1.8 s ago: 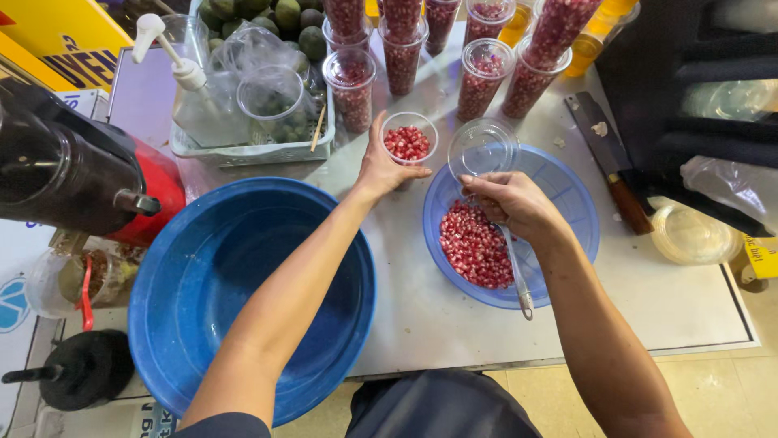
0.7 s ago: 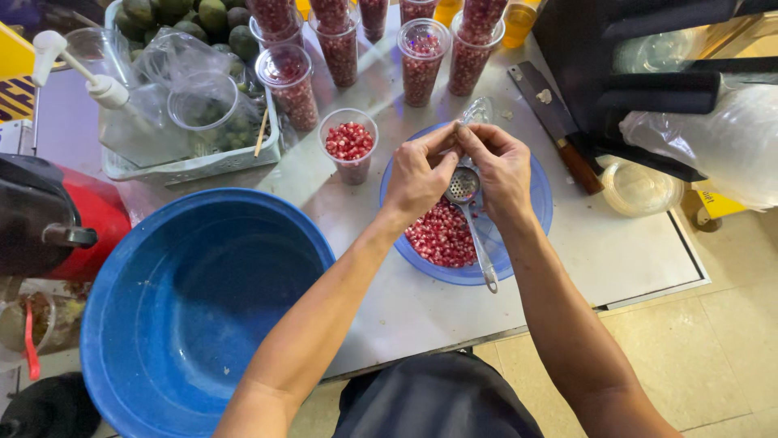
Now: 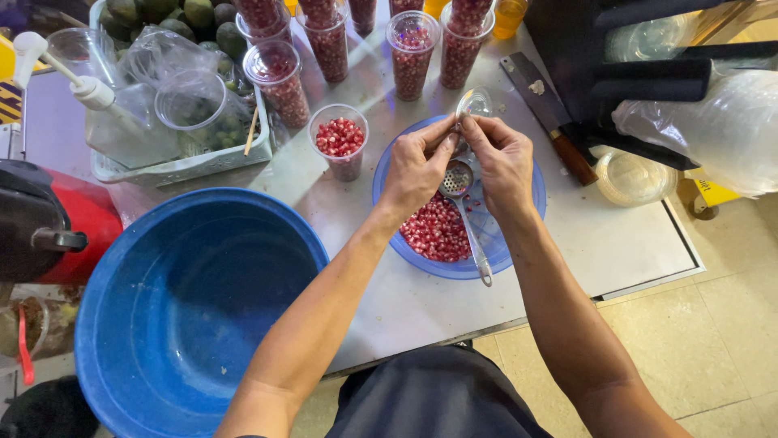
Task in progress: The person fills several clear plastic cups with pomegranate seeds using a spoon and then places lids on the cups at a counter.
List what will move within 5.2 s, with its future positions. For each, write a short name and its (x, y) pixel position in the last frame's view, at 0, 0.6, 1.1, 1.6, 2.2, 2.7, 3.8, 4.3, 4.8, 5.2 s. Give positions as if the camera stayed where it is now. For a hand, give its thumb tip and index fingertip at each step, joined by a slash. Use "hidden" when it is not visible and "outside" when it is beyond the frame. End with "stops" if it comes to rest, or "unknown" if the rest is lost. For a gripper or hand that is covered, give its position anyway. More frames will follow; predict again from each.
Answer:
clear plastic cup full of pomegranate seeds: (340, 142) (340, 142) (340, 142) (340, 142) (340, 142) (307, 158) (322, 78) (347, 80) stops
clear plastic lid: (470, 114) (479, 112) (484, 107) (474, 127) (400, 131) hidden (320, 56) (342, 58) stops
left hand: (454, 137)/(458, 112) (456, 132)/(461, 111) (462, 130)/(465, 110) (442, 117)/(443, 113) (399, 151)/(411, 154) (284, 136)/(316, 142) (322, 129)/(341, 136) (503, 122)/(512, 123) (632, 147)/(640, 135) (532, 189)/(523, 82)
right hand: (467, 124)/(460, 118) (471, 126)/(465, 118) (471, 120)/(474, 118) (535, 123)/(536, 125) (381, 160)/(399, 84) (305, 151)/(291, 115) (319, 85)/(334, 23) (649, 44)/(647, 55) outside (548, 173)/(552, 161)

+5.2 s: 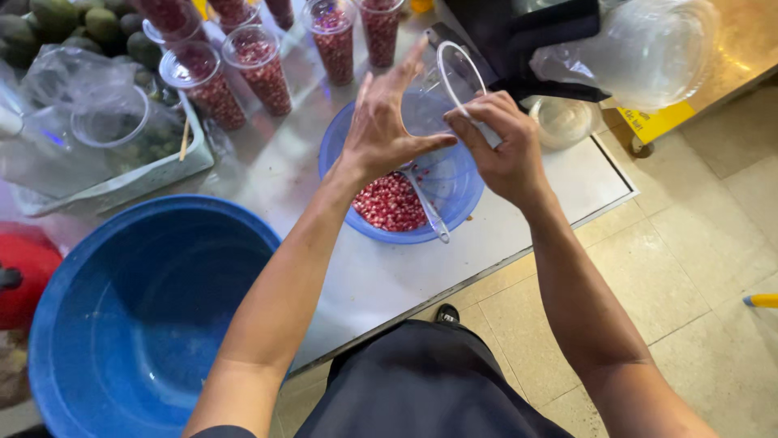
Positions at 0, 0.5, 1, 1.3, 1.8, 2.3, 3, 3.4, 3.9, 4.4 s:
clear plastic cup partly filled with seeds: (440, 91) (256, 106) (275, 119) (290, 117) (393, 152) (395, 197) stops
light blue plastic colander: (402, 167) (402, 167) (402, 167) (404, 154) (475, 32) (416, 43) (380, 56) (390, 52) (395, 55) (396, 44)
perforated metal spoon: (422, 200) (413, 151) (488, 136) (503, 191) stops
left hand: (451, 139)/(415, 33) (319, 120)/(255, 96) (314, 133)/(258, 117) (320, 134)/(263, 117) (406, 166)/(353, 144) (386, 185)/(296, 165) (280, 121)/(281, 101) (282, 123)/(279, 106) (281, 124)/(291, 99) (288, 120)/(289, 97)
right hand: (457, 117)/(458, 105) (430, 178)/(436, 145) (499, 160)/(505, 147) (461, 180)/(473, 156) (512, 98)/(533, 60) (461, 90)/(474, 54) (432, 88)/(434, 73) (439, 101)/(436, 81) (444, 101)/(440, 81) (451, 102)/(447, 81)

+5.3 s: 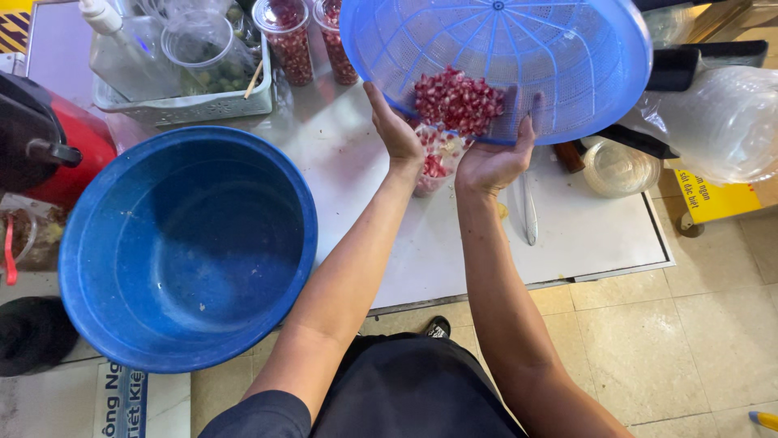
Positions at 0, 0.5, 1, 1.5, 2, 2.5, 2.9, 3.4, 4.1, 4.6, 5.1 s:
clear plastic cup partly filled with seeds: (436, 162) (436, 162) (436, 162) (436, 162) (426, 146) (275, 105) (261, 95) (263, 80) (15, 5) (333, 34) (601, 98)
light blue plastic colander: (496, 51) (494, 53) (497, 45) (491, 55) (541, 84) (469, 118) (479, 121) (516, 88) (358, 134) stops
left hand: (365, 86)/(386, 64) (366, 89)/(395, 67) (370, 83)/(397, 62) (377, 70)/(416, 56) (448, 173)/(404, 106) (348, 120)/(260, 62) (350, 117)/(271, 53) (346, 112)/(280, 43) (282, 76)/outside (439, 141)/(394, 39) (521, 161)/(478, 90)
right hand: (533, 123)/(528, 95) (537, 127)/(539, 95) (535, 122)/(543, 92) (532, 118)/(543, 90) (582, 154)/(611, 129) (524, 142)/(521, 106) (528, 137)/(538, 109) (548, 153)/(551, 144) (412, 151)/(420, 154) (475, 163)/(476, 158) (563, 131)/(564, 126)

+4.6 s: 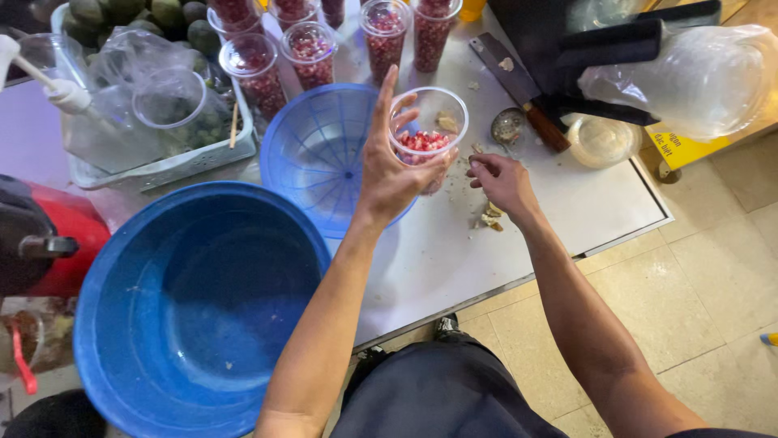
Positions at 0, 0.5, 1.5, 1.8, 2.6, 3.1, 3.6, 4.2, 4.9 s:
clear plastic cup partly filled with seeds: (425, 131) (487, 148) (463, 187) (461, 189) (455, 191) (455, 204) (453, 195) (479, 200) (156, 77)
clear plastic lid: hidden hidden hidden (527, 134) (467, 178) (464, 198) (466, 193) (488, 197) (132, 58)
left hand: (454, 160)/(389, 72) (529, 158)/(473, 98) (497, 203)/(452, 145) (501, 210)/(435, 153) (493, 214)/(447, 169) (493, 217)/(450, 183) (492, 214)/(469, 189) (537, 231)/(479, 182) (226, 229)/(205, 207)
right hand: (477, 165)/(475, 158) (555, 116)/(553, 110) (517, 129)/(527, 101) (535, 132)/(533, 116) (469, 211)/(465, 190) (465, 225)/(464, 179) (480, 234)/(457, 203) (515, 259)/(488, 181) (111, 113)/(90, 25)

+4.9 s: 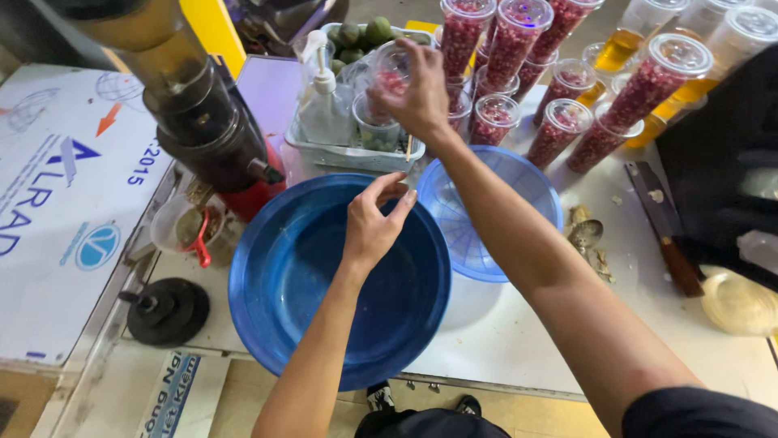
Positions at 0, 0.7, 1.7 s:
clear plastic cup partly filled with seeds: (391, 83) (385, 98) (385, 98)
light blue plastic colander: (492, 213) (492, 213) (628, 217)
left hand: (413, 194)/(403, 174) (433, 182)/(414, 174) (579, 244)/(568, 239)
right hand: (374, 91)/(402, 39) (556, 219)/(567, 213) (671, 313)/(666, 304)

